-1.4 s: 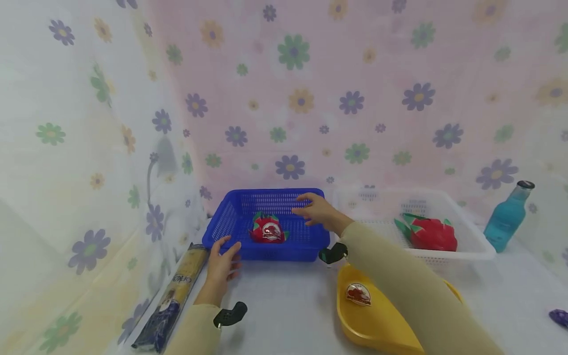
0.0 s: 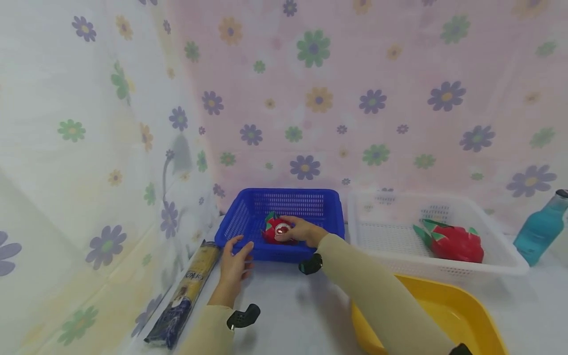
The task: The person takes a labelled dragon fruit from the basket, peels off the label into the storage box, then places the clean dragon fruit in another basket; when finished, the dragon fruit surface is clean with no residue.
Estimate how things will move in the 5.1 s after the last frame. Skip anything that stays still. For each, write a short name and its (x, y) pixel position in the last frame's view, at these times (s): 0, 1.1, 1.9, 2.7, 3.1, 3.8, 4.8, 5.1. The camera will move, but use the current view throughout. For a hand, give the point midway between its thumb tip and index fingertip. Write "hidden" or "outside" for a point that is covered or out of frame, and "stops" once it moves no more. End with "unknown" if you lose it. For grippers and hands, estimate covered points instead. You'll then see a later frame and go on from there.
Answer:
red dragon fruit with green tips: (278, 230) (297, 217) (326, 217) (335, 247) (330, 264) (318, 291) (309, 303) (308, 301)
round red and white label: (282, 232) (300, 213) (336, 214) (349, 246) (342, 263) (332, 289) (320, 299) (316, 298)
right hand: (284, 228) (300, 211) (335, 211) (347, 241) (340, 260) (330, 286) (318, 299) (314, 298)

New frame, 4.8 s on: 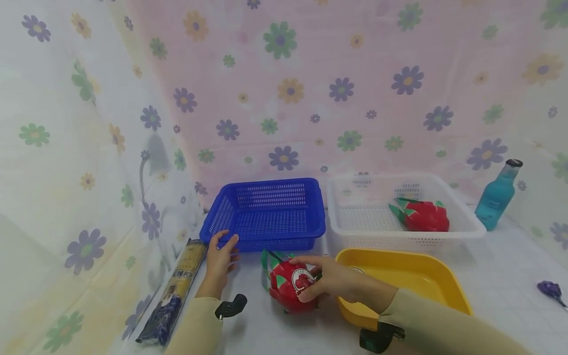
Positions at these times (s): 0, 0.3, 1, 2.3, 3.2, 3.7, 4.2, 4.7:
left hand: (236, 233) (236, 233) (236, 233) (293, 276) stops

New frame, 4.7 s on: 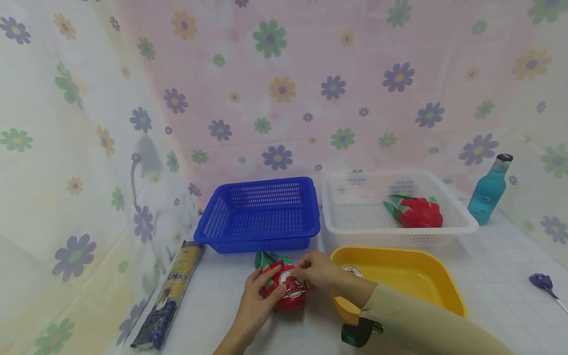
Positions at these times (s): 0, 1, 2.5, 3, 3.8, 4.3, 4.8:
round red and white label: (293, 283) (294, 283) (294, 283) (295, 283) (297, 279) (340, 263) (370, 270)
right hand: (298, 275) (301, 274) (303, 274) (302, 276) (307, 270) (348, 252) (379, 262)

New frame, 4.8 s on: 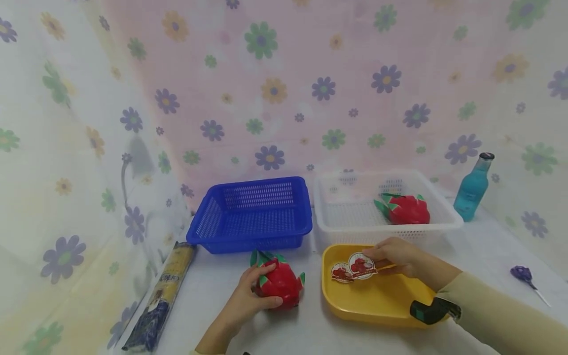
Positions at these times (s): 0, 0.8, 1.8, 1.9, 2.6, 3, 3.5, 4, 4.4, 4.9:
red dragon fruit with green tips: (280, 283) (279, 283) (280, 285) (281, 287) (282, 289) (286, 298) (288, 301) stops
round red and white label: (361, 266) (370, 277) stops
left hand: (283, 283) (283, 282) (284, 280) (285, 280) (287, 282) (290, 293) (286, 287) (283, 287) (288, 288) (291, 284)
right hand: (370, 258) (382, 272) (378, 280) (376, 276) (388, 263) (399, 243) (424, 226) (438, 220) (432, 218) (430, 218)

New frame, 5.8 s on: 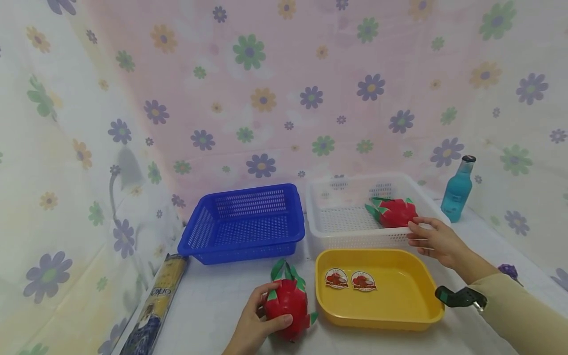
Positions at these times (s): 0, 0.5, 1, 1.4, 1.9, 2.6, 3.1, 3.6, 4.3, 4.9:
red dragon fruit with green tips: (287, 307) (288, 307) (284, 305) (284, 305) (276, 285) (276, 244) (289, 225) (300, 213) (313, 197) (330, 180)
left hand: (290, 297) (291, 298) (286, 296) (284, 296) (273, 277) (274, 239) (289, 220) (302, 206) (318, 190) (335, 171)

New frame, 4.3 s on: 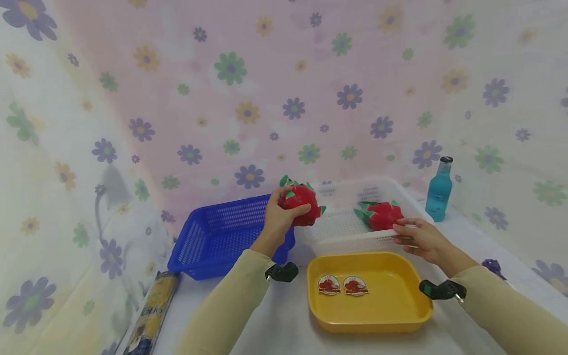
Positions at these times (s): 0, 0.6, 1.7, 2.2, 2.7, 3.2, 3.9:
red dragon fruit with green tips: (300, 204) (316, 187) (326, 199) (329, 205) (331, 208) (333, 211) (330, 221)
left hand: (304, 197) (320, 177) (333, 191) (337, 198) (340, 201) stops

